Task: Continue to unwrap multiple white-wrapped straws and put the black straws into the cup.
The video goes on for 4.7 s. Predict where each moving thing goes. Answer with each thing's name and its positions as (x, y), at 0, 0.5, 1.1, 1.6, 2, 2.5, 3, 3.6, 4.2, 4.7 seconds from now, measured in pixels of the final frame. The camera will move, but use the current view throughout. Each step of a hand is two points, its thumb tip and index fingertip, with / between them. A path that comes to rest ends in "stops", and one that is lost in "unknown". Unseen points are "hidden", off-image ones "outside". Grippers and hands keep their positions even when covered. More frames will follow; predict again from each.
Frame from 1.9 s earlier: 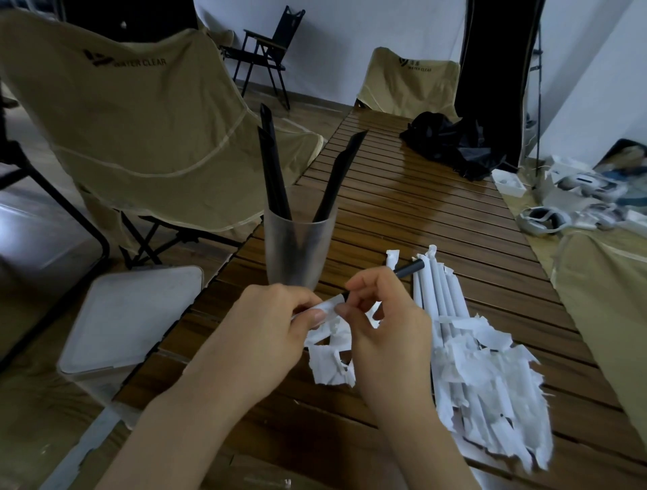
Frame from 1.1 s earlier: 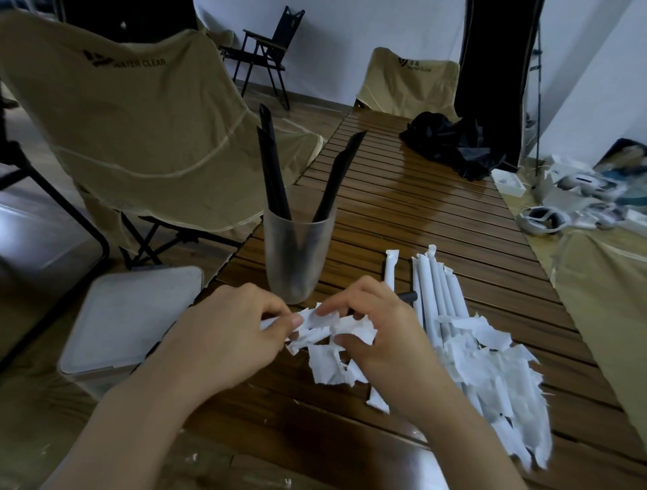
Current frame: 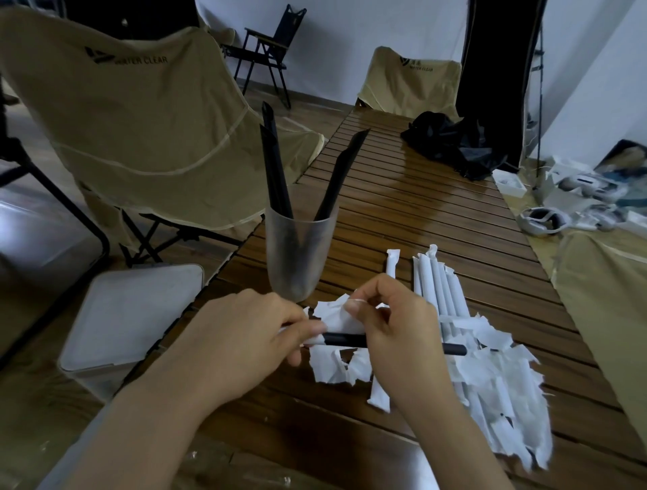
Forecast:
black straw: (326, 338) (332, 344) (328, 347) (324, 338) (330, 336) (346, 325) (353, 327) (351, 338) (351, 342) (332, 325)
white paper straw wrapper: (288, 331) (288, 330) (285, 333) (279, 326) (293, 329) (301, 314) (291, 322) (299, 331) (289, 327) (285, 315)
left hand: (335, 319)/(322, 339) (335, 339)/(323, 323) (326, 339)/(326, 331) (319, 330)/(322, 334) (321, 322)/(325, 319) (339, 317)/(343, 317) (324, 319)/(322, 320) (324, 319)/(323, 337) (324, 338)/(325, 322) (310, 317)/(307, 308)
right hand: (349, 300)/(348, 304) (360, 297)/(358, 300) (363, 300)/(373, 288) (307, 334)/(301, 332) (327, 319)/(316, 321) (352, 302)/(343, 312) (357, 297)/(349, 303) (367, 292)/(357, 299) (385, 304)/(374, 296) (334, 313)/(325, 308)

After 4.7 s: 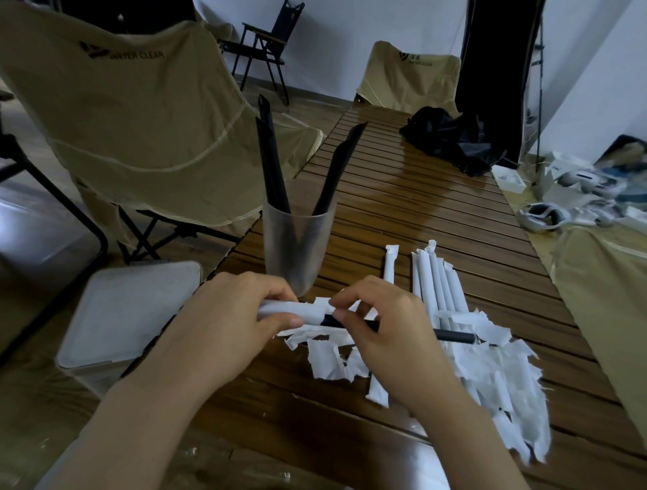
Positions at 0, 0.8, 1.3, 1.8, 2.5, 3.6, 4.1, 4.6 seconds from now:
black straw: (331, 320) (331, 297) (351, 292) (358, 290) (347, 278) (337, 277) (326, 269) (343, 263)
white paper straw wrapper: (283, 310) (293, 303) (316, 304) (318, 309) (312, 315) (291, 346) (309, 370) (353, 361)
left hand: (308, 312)/(305, 304) (324, 303)/(320, 293) (314, 293)/(337, 285) (321, 294)/(341, 284) (322, 304)/(332, 287) (322, 325)/(315, 303) (334, 309)/(320, 293) (352, 311)/(348, 288)
right hand: (332, 309)/(323, 303) (331, 293)/(337, 296) (343, 290)/(342, 293) (348, 287)/(347, 285) (335, 293)/(366, 265) (326, 291)/(326, 300) (329, 306)/(321, 311) (364, 311)/(354, 319)

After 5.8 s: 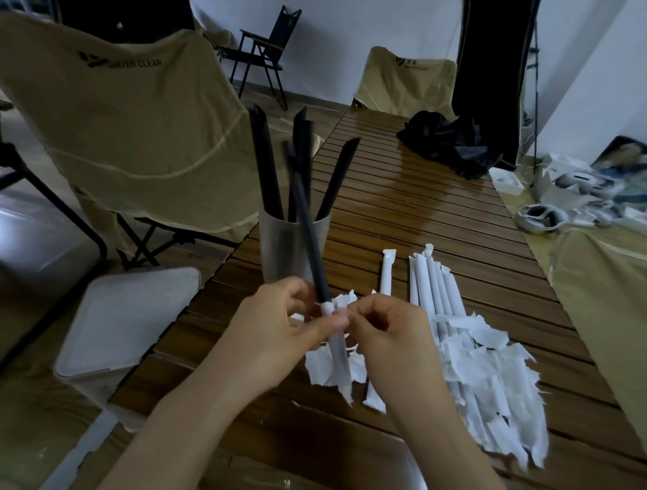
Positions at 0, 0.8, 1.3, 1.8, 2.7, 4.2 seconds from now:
black straw: (317, 273) (325, 276) (348, 275) (368, 286) (349, 300) (388, 352)
white paper straw wrapper: (339, 356) (327, 365) (315, 325) (316, 317) (286, 312) (307, 318)
left hand: (350, 319)/(333, 297) (336, 342)/(328, 299) (329, 315)/(323, 299) (333, 301)/(336, 293) (302, 304)/(301, 292) (330, 323)/(333, 319)
right hand: (338, 309)/(333, 318) (344, 312)/(341, 329) (348, 305)/(347, 315) (352, 308)/(344, 309) (362, 304)/(370, 296) (342, 311)/(337, 320)

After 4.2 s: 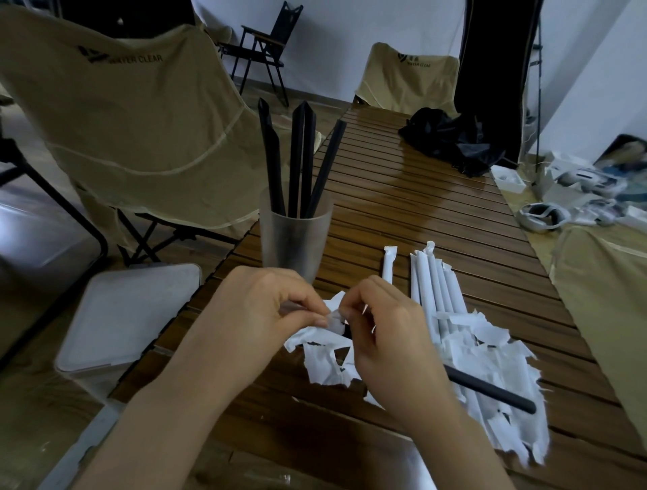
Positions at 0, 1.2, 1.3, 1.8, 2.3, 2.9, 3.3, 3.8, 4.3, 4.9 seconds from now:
black straw: (389, 349) (400, 345) (394, 343) (400, 340) (408, 343) (412, 358) (427, 351) (455, 348) (456, 323) (452, 188)
white paper straw wrapper: (308, 314) (301, 315) (295, 311) (299, 311) (310, 315) (314, 321) (310, 320) (292, 308) (284, 360) (284, 360)
left hand: (331, 319)/(334, 315) (336, 321)/(334, 309) (327, 316)/(326, 304) (329, 313)/(327, 305) (337, 316)/(335, 308) (335, 325)/(337, 316) (321, 309)/(323, 306) (313, 306)/(308, 299) (315, 326)/(320, 295) (311, 291)/(319, 264)
right hand: (343, 307)/(338, 316) (346, 297)/(347, 303) (332, 305)/(332, 300) (343, 300)/(339, 310) (355, 291)/(354, 305) (370, 302)/(374, 291) (318, 324)/(312, 310) (331, 321)/(321, 313) (367, 309)/(350, 295) (480, 176)/(474, 144)

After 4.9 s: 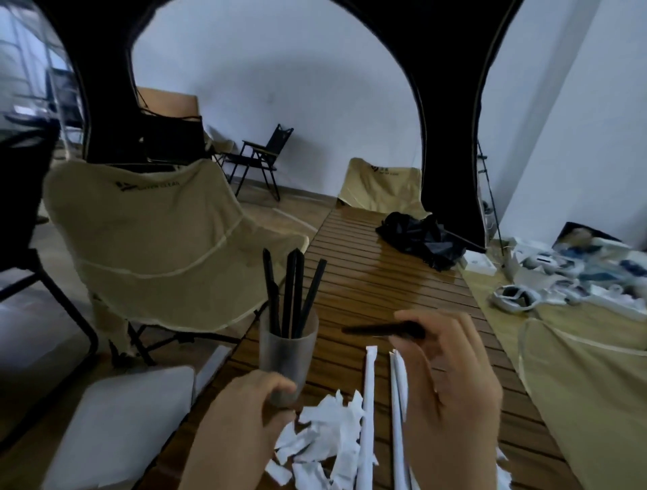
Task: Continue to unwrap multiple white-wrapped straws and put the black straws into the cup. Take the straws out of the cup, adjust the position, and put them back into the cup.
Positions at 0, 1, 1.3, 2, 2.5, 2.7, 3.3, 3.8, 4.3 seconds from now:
black straw: (396, 328) (302, 325) (302, 325) hidden hidden hidden hidden hidden hidden
white-wrapped straw: (368, 419) (368, 419) (366, 426) (396, 372) (379, 380) (375, 377) (350, 417) (324, 453) (319, 473)
left hand: (301, 405)/(307, 381) (270, 380)/(275, 370) (290, 394)/(296, 388) (359, 435)/(371, 422) (387, 449)/(403, 408) (404, 438)/(409, 414) (407, 449)/(404, 430) (402, 463)/(396, 471) (394, 469)/(396, 468)
right hand: (404, 335)/(395, 320) (300, 373)/(307, 310) (365, 431)/(357, 390) (405, 414)/(407, 402) (404, 433)/(395, 434) (414, 436)/(406, 452) (406, 467)/(420, 466) (408, 464)/(405, 474) (404, 476)/(397, 485)

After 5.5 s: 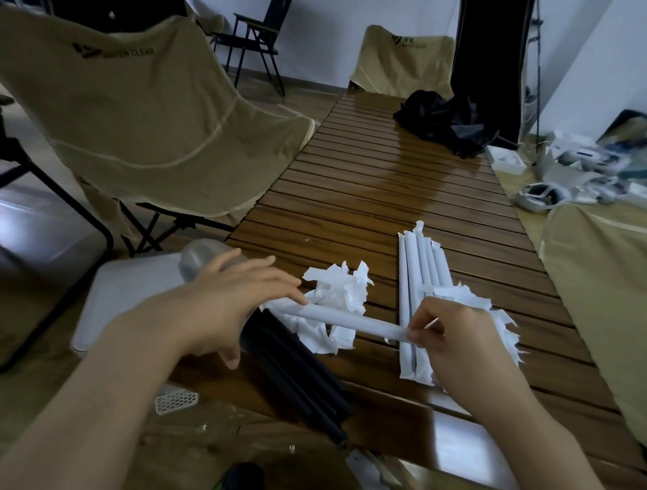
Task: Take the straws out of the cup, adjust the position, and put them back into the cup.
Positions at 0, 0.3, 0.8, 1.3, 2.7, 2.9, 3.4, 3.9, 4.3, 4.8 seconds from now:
white-wrapped straw: (342, 319) (376, 302) (397, 231) (384, 263) (316, 338) (303, 325) (289, 309) (275, 321) (263, 306) (257, 303)
translucent plastic cup: (217, 283) (218, 285) (286, 249) (278, 259) (275, 251) stops
bunch of black straws: (285, 362) (300, 330) (343, 250) (287, 195) (273, 188) stops
left hand: (246, 369)/(314, 301) (282, 335)/(318, 261) (329, 290)/(305, 182) (313, 242)/(255, 185) (402, 338)/(399, 340) (391, 317)/(389, 321) (372, 301)/(374, 316) (341, 295)/(340, 298) (314, 285)/(314, 289) (304, 280)/(303, 285)
right hand: (420, 329)/(409, 337) (457, 328)/(458, 334) (461, 289)/(465, 292) (449, 309)/(444, 312) (414, 338)/(406, 346) (403, 334)/(393, 336) (391, 321)/(381, 323) (394, 299)/(393, 299) (435, 290)/(430, 294) (476, 279)/(472, 277)

